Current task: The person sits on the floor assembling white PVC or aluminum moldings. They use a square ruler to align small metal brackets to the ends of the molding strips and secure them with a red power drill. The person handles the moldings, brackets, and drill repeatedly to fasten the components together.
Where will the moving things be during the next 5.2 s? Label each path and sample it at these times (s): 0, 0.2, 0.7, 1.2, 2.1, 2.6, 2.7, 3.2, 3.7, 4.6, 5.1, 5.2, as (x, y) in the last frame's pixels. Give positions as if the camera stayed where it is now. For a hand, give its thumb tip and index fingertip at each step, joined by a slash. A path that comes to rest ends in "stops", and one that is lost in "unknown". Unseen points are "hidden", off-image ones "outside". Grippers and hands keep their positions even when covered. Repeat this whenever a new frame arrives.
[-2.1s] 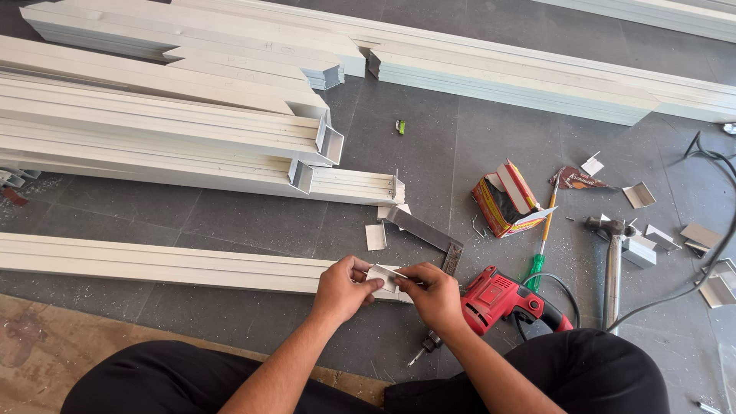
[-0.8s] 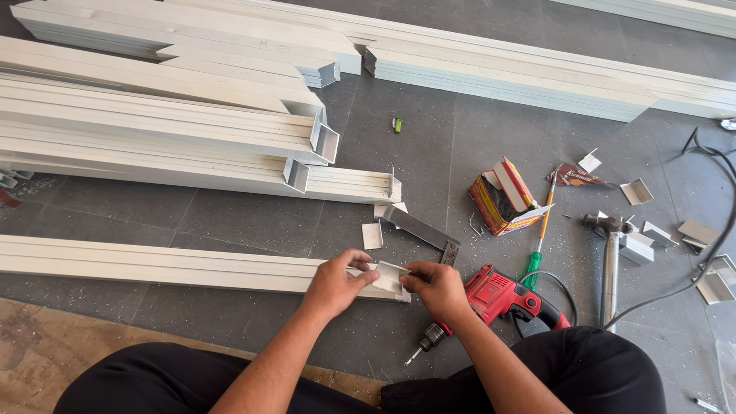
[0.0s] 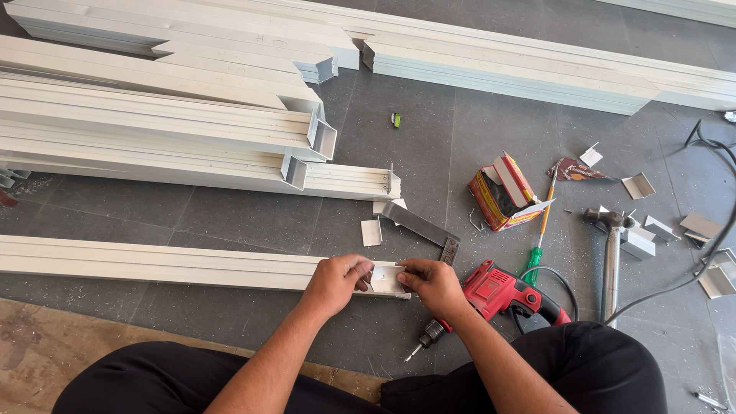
small metal angle bracket: (385, 278) (384, 280) (382, 276) (384, 275) (385, 280) (386, 269) (388, 273) (364, 259) (386, 283) (392, 287) stops
left hand: (371, 265)/(373, 270) (379, 280)/(367, 280) (382, 284)/(379, 274) (372, 280)/(382, 264) (374, 282)/(388, 266) (366, 279)/(378, 259) (367, 283)/(384, 262) (363, 261)/(362, 254) (379, 273)/(385, 264) (383, 280)/(382, 281) stops
right hand: (400, 277)/(399, 267) (399, 281)/(398, 268) (395, 274)/(395, 269) (391, 277)/(395, 272) (399, 274)/(394, 270) (393, 274)/(393, 271) (396, 270)/(393, 273) (420, 262)/(416, 257) (392, 284)/(393, 272) stops

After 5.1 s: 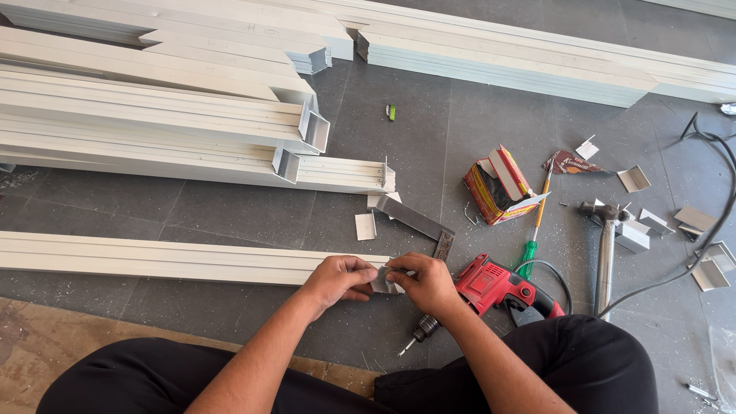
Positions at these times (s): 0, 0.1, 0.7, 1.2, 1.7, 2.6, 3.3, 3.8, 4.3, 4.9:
small metal angle bracket: (385, 281) (384, 281) (405, 272) (388, 275) (389, 274) (388, 276) (388, 277) stops
left hand: (372, 272)/(373, 275) (372, 277)/(373, 274) (369, 296)/(367, 255) (373, 296)/(372, 254) (391, 300)/(385, 255) (389, 305)/(385, 255) (390, 303)/(385, 259) (388, 310)/(382, 254) (393, 300)/(384, 257) (394, 300)/(382, 258)
right hand: (388, 276)/(388, 266) (388, 277)/(387, 266) (412, 273)/(417, 259) (389, 268)/(394, 262) (391, 267)/(388, 264) (393, 265)/(399, 265) (392, 266)/(396, 271) (392, 268)/(400, 269) (392, 266)/(398, 267) (369, 226)/(374, 212)

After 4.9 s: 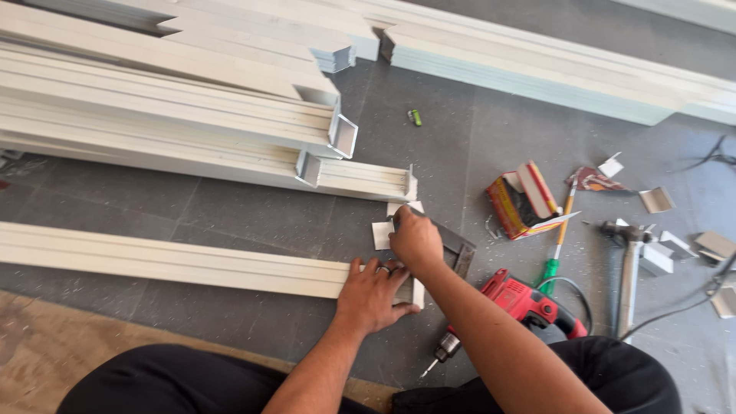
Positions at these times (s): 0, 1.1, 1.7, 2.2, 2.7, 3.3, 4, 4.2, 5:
small white square plate: (383, 235) (427, 284) (427, 291) (429, 283) stops
dark metal try square: (451, 240) (451, 240) (451, 240) (442, 238) (478, 251) (455, 285) (461, 297) (463, 299) (453, 290)
right hand: (393, 235)/(399, 220) (431, 276)/(434, 280) (424, 280)/(435, 281) (451, 272)/(463, 234) (473, 267)/(473, 261) (445, 306)/(438, 291) (439, 312)/(455, 303) (438, 315)/(458, 310) (438, 301)/(448, 292)

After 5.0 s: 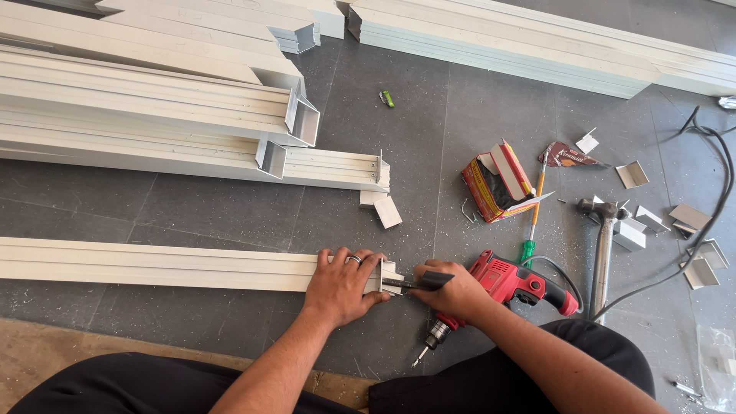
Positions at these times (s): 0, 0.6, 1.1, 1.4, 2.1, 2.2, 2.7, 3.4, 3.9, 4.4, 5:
small metal angle bracket: (381, 276) (378, 276) (378, 275) (376, 274) (374, 271) (374, 272) (378, 274) (401, 265) (411, 258) stops
dark metal try square: (428, 282) (420, 290) (421, 285) (420, 276) (417, 294) (422, 292) (415, 279) (446, 260) (454, 251) stops
left hand: (389, 300)/(377, 256) (384, 299)/(373, 255) (384, 296)/(373, 253) (383, 295)/(374, 254) (381, 293)/(370, 252) (381, 294)/(371, 252) (383, 294)/(372, 252) (406, 293)/(394, 242) (411, 287)/(398, 236) (408, 280)/(396, 236) (409, 281)/(394, 234)
right hand: (413, 294)/(423, 284) (410, 297)/(418, 283) (409, 293)/(420, 279) (410, 293)/(420, 280) (410, 302)/(413, 295) (410, 301)/(414, 296) (409, 286)/(410, 278) (429, 276)/(433, 259) (468, 279)/(467, 266) (415, 276)/(409, 244) (419, 285)/(411, 258)

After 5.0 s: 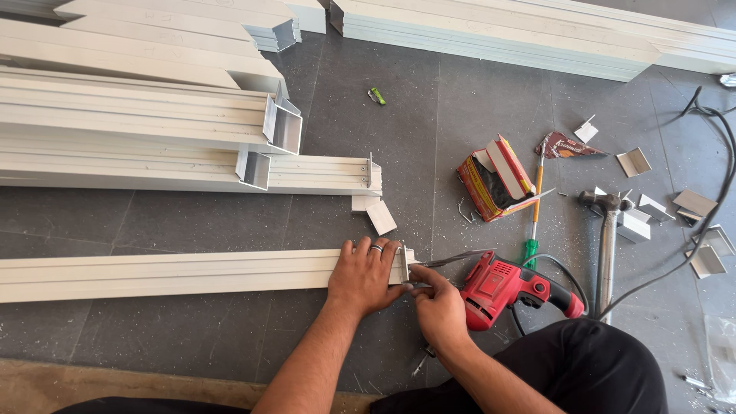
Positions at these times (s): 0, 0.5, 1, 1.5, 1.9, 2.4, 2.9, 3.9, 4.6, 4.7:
small screw: hidden hidden hidden hidden hidden hidden (494, 234) (400, 311) (388, 322) (388, 322)
left hand: (407, 291)/(389, 241) (405, 291)/(390, 241) (406, 290)/(395, 238) (404, 287)/(394, 241) (407, 295)/(399, 233) (381, 306)/(374, 265) (412, 379)/(405, 367) (391, 351)/(391, 344) stops
right hand: (418, 296)/(408, 267) (420, 300)/(406, 274) (415, 298)/(404, 275) (488, 234)/(486, 215) (481, 231)/(473, 224) (474, 240)/(473, 231) (498, 241)/(494, 238) (410, 327)/(408, 313) (415, 324)/(406, 311) (415, 324)/(406, 310)

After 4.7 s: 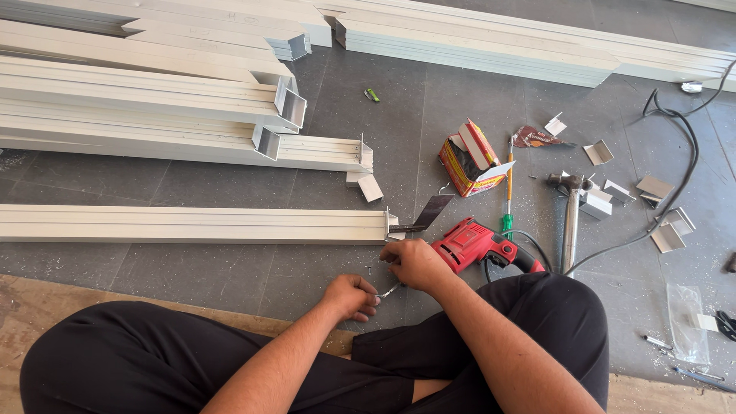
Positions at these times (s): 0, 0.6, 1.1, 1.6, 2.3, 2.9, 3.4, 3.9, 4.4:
red power drill: (465, 245) (465, 245) (465, 245) (465, 245) (467, 237) (451, 177) (449, 158) (536, 128) (468, 161)
left hand: (377, 300)/(374, 294) (381, 308)/(379, 302) (387, 302)/(380, 298) (399, 300)/(392, 293) (394, 273)/(386, 275) (357, 93)/(348, 105) (413, 39)/(448, 9) (343, 215)/(327, 181) (388, 250)/(377, 196)
right hand: (392, 269)/(385, 258) (393, 269)/(387, 256) (392, 268)/(386, 256) (472, 215)/(488, 213) (499, 183)/(498, 207) (487, 201)/(463, 180) (490, 184)/(439, 164) (574, 149)/(547, 119) (472, 182)/(475, 146)

